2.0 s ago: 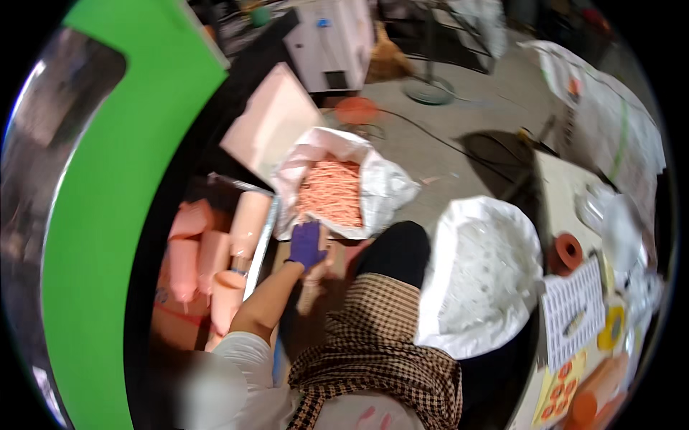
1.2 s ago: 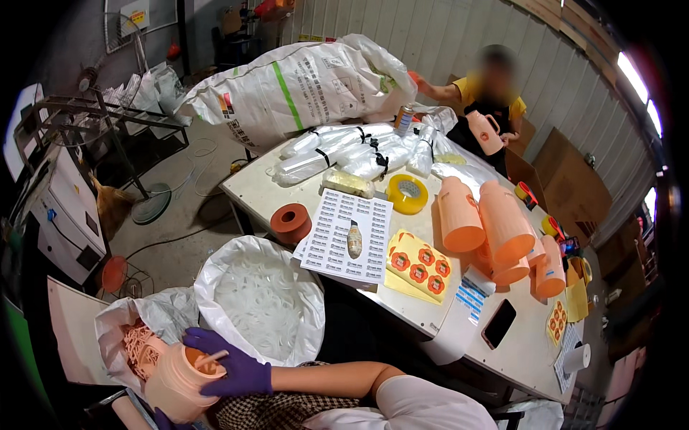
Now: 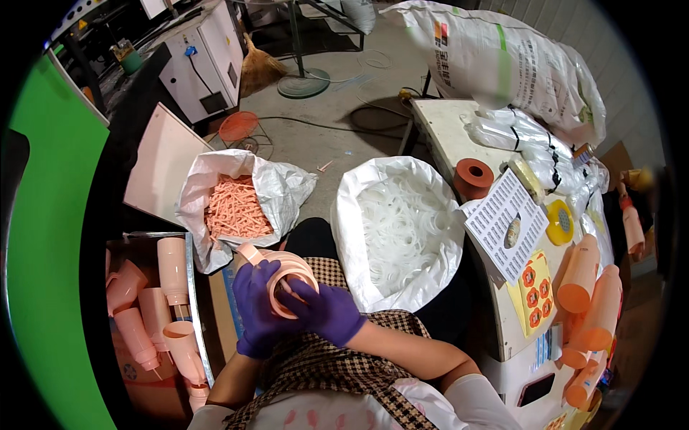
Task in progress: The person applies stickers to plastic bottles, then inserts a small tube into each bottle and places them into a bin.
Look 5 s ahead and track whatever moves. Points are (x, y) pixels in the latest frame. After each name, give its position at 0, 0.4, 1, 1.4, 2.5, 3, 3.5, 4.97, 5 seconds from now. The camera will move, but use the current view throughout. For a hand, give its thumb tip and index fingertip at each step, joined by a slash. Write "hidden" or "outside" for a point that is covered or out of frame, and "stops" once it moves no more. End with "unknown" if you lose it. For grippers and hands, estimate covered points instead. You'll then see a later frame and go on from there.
peach plastic jug: (282, 282) (240, 236) (251, 246) (376, 266) (389, 276) (372, 260) (372, 260) (361, 282) (366, 283)
left hand: (301, 295)/(274, 267) (248, 245)/(222, 219) (240, 274)/(209, 212) (382, 289)/(385, 247) (393, 307)/(399, 251) (352, 323)/(361, 326) (358, 325)/(371, 326) (347, 227)/(374, 211) (348, 228)/(378, 211)
right hand: (293, 308)/(286, 293) (284, 292)/(269, 264) (381, 241)/(384, 241) (395, 306)/(393, 289) (372, 309)/(368, 293) (527, 368)/(540, 366) (527, 364)/(532, 366) (518, 228)/(536, 217) (516, 221)/(537, 211)

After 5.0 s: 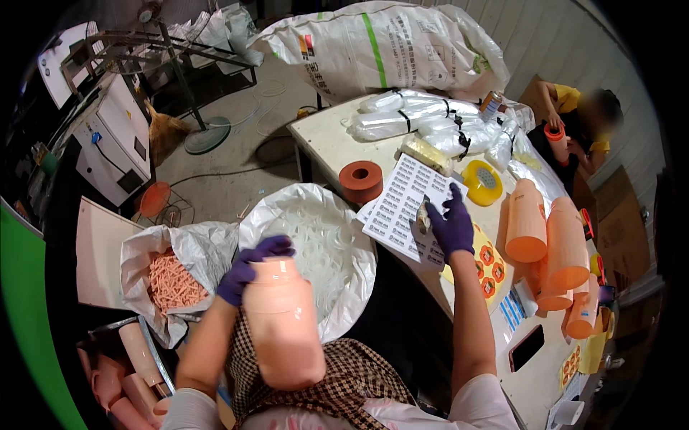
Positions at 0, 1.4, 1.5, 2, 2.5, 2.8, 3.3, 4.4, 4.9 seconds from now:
peach plastic jug: (283, 322) (276, 309) (279, 315) (275, 327) (271, 323) (270, 322) (283, 328) (325, 320) (309, 319)
small knife with wrapped handle: (424, 215) hidden hidden (348, 316) (341, 319) (434, 232) (477, 217) stops
small black-text label: hidden hidden hidden (310, 313) (314, 314) (262, 328) hidden hidden hidden
left hand: (248, 279)/(271, 255) (277, 254)/(278, 237) (289, 268)/(289, 253) (309, 258)/(301, 261) (312, 302)/(310, 254) (267, 290)/(266, 258) (230, 267)/(243, 274) (278, 264)/(288, 262) (286, 264)/(294, 259)
right hand: (428, 207)/(450, 186) (431, 247)/(432, 229) (384, 298)/(383, 277) (336, 326)/(318, 312) (334, 324)/(313, 309) (427, 252)/(426, 229) (355, 333)/(354, 309) (466, 247)/(469, 245) (473, 254)/(482, 235)

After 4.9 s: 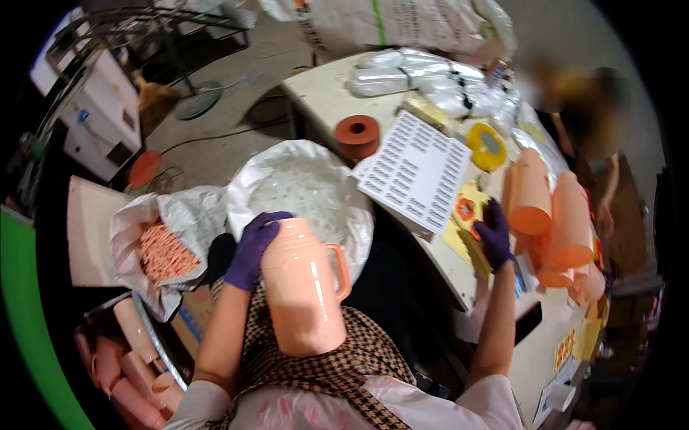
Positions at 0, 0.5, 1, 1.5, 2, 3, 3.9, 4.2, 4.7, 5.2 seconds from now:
peach plastic jug: (303, 288) (304, 289) (303, 290) (299, 290) (458, 197) hidden (540, 128) stops
peach plastic jug: (169, 390) (169, 390) (169, 390) (169, 390) (176, 392) (185, 393) (202, 327) (179, 307) (197, 311) (133, 249)
orange flower sticker: (474, 220) (484, 231) (318, 304) (312, 294) hidden hidden hidden hidden hidden hidden
left hand: (279, 224)/(288, 219) (281, 225)/(289, 219) (282, 226)/(291, 218) (277, 227)/(283, 222) (272, 207)/(281, 193) (194, 407)/(204, 410) (202, 353)/(206, 346) (246, 301)/(203, 282) (261, 315)/(231, 294) (132, 257)/(88, 246)
right hand: (477, 222)/(487, 203) (497, 219)/(490, 218) (325, 297)/(324, 292) (336, 288)/(355, 245) (457, 242)/(461, 218) (364, 218)/(360, 204) (219, 327)/(213, 316) (247, 300)/(238, 276) (263, 319)/(249, 318) (256, 260)/(243, 252)

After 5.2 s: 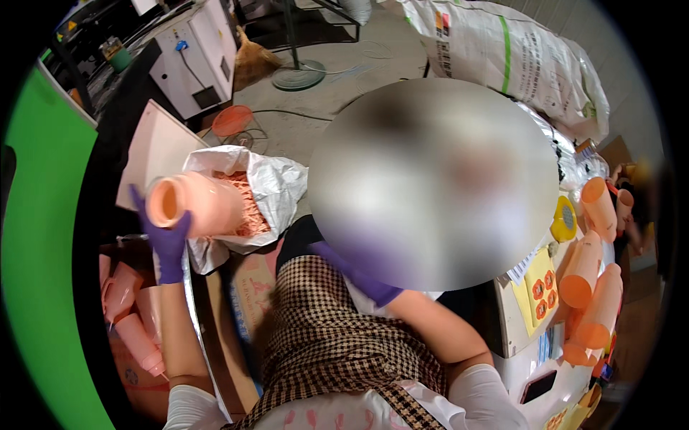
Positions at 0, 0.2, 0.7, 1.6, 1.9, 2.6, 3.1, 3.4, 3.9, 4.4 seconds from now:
peach plastic jug: (196, 204) (177, 188) (271, 283) (312, 287) (323, 260) (432, 270) (433, 274) (420, 274) (400, 263) (394, 264)
small blue label: hidden hidden hidden hidden hidden hidden hidden hidden (474, 280) (404, 228)
translucent plastic ring: hidden hidden (310, 262) (294, 285) hidden hidden hidden hidden hidden hidden
left hand: (188, 211)/(141, 184) (164, 200)/(115, 183) (265, 298)/(249, 240) (314, 306)/(299, 260) (311, 304)/(304, 266) (390, 330)/(398, 317) (397, 331)/(403, 319) (382, 331)/(392, 332) (374, 327)/(397, 337) (371, 329)/(393, 338)
right hand: (327, 256)/(316, 244) (410, 221)/(411, 215) (314, 285)/(312, 272) (292, 300)/(286, 293) (453, 307)/(456, 291) (536, 360)/(542, 356) (519, 358)/(536, 347) (520, 350)/(530, 346) (482, 280)/(485, 278) (406, 226)/(417, 207)

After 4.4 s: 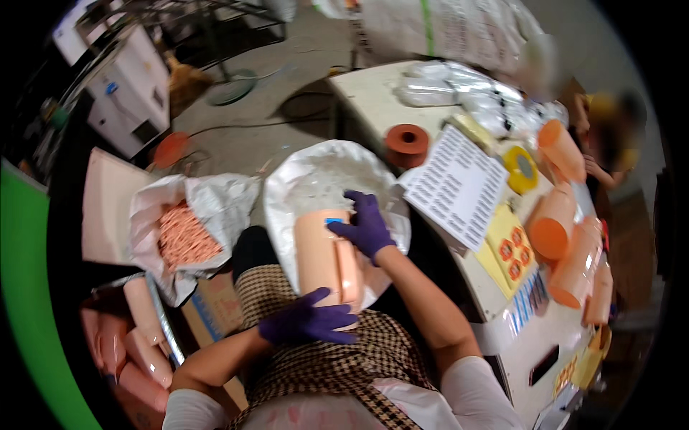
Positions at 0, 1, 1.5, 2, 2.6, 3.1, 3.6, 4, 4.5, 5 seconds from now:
peach plastic jug: (327, 263) (311, 289) (320, 291) (317, 293) (314, 292) (318, 279) (324, 289) (326, 295) (349, 279) (328, 291)
small knife with wrapped handle: (515, 203) (515, 203) (515, 203) (515, 203) (515, 203) (513, 201) (483, 191) (465, 180) (427, 230) (363, 300)
orange flower sticker: (506, 249) (503, 246) (522, 271) (338, 313) (340, 294) hidden hidden hidden hidden hidden
left hand: (329, 329)/(353, 333) (272, 213)/(292, 219) (297, 220)/(321, 215) (277, 227)/(297, 226) (284, 226)/(304, 227) (329, 216)/(320, 219) (305, 222)/(305, 225) (315, 227)/(314, 229) (343, 263)/(345, 238) (324, 227)/(327, 219)
right hand: (335, 221)/(344, 198) (507, 248)/(512, 244) (557, 255)/(530, 255) (345, 305)/(342, 261) (336, 339)/(338, 297) (509, 195)/(523, 192) (476, 193)/(478, 176) (462, 178)/(462, 172) (414, 253)/(410, 235) (351, 309)/(345, 295)

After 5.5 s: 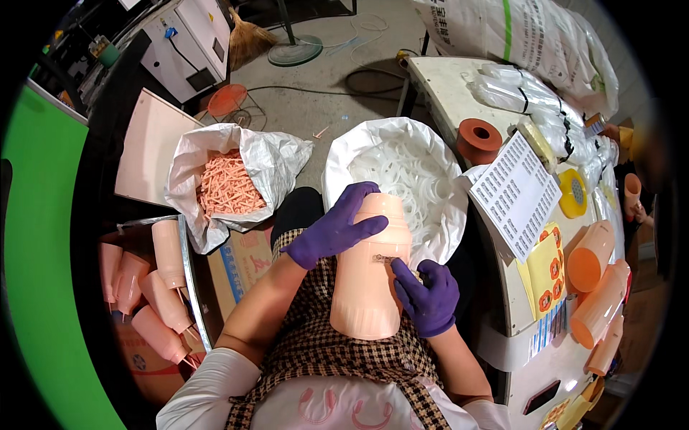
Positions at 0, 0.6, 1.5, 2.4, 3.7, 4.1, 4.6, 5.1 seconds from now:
peach plastic jug: (371, 269) (357, 268) hidden hidden (613, 225) stops
peach plastic jug: (166, 301) (166, 301) (166, 301) (187, 292) (293, 265) (173, 182) (257, 271) (261, 260)
small knife with wrapped handle: (409, 272) (519, 219) hidden hidden (548, 229) stops
small black-text label: (384, 259) (346, 260) hidden hidden hidden hidden hidden hidden
translucent plastic ring: hidden hidden hidden hidden hidden hidden (412, 245) (298, 278)
thin peach plastic stick: hidden hidden (185, 334) (157, 337) (307, 255) hidden hidden hidden
left hand: (382, 225)/(375, 186) (354, 227)/(351, 196) (172, 327)/(183, 327) (198, 324)/(170, 310) (325, 281)/(291, 234) (174, 192)/(99, 186) (285, 281)/(257, 246) (318, 298)/(299, 250)
right hand: (399, 280)/(397, 263) (503, 243)/(518, 211) (452, 313)/(457, 277) outside/(247, 400) (308, 294)/(309, 277) (402, 243)/(399, 225) (395, 240)/(403, 237) (298, 282)/(295, 275)

